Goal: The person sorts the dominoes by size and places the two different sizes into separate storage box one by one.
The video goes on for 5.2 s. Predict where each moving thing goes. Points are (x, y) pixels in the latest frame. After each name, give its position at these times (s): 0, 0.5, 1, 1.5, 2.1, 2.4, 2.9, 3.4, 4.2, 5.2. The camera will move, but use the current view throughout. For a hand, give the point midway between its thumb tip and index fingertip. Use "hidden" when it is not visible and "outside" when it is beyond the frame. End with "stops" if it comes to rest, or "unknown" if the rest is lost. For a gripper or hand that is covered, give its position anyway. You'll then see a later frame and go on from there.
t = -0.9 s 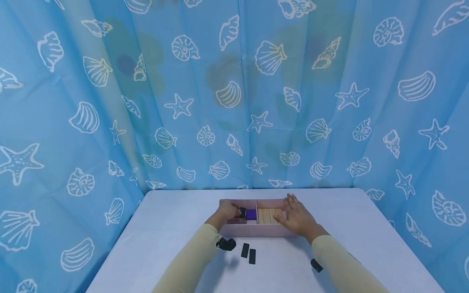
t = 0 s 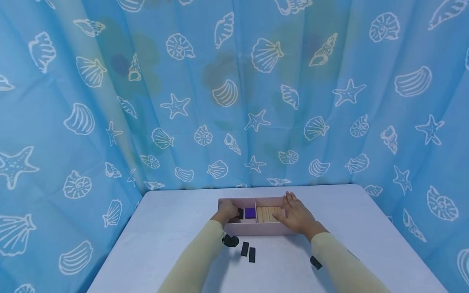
left hand: (237, 204) (238, 204) (240, 207) (241, 208) (241, 208) (241, 208) (243, 208) (243, 207) (249, 214) (247, 236)

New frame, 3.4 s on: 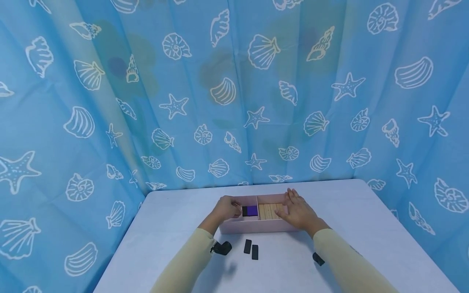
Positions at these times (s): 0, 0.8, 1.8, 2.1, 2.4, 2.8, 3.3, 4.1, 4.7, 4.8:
black domino: (248, 247) (248, 247) (248, 247) (248, 247) (248, 247) (248, 246) (248, 245) (247, 245) (243, 241) (242, 239)
left hand: (244, 205) (251, 212) (250, 233) (251, 236) (251, 237) (252, 240) (252, 242) (251, 240) (247, 234) (245, 233)

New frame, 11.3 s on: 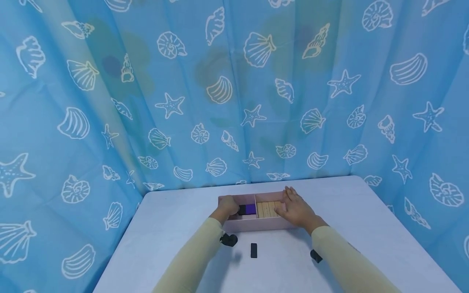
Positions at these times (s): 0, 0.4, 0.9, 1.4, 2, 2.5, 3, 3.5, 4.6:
left hand: (239, 201) (242, 202) (245, 205) (248, 207) (251, 223) (252, 236) (256, 241) stops

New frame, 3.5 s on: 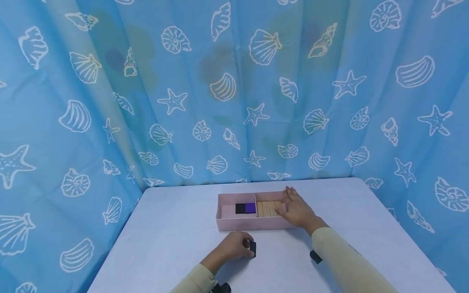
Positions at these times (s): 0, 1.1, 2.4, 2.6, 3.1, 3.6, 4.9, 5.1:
black domino: (253, 249) (254, 249) (237, 229) (235, 224) (230, 216) (230, 210) (233, 206) (233, 206)
left hand: (257, 244) (257, 243) (241, 223) (238, 218) (233, 210) (233, 205) (235, 201) (235, 202)

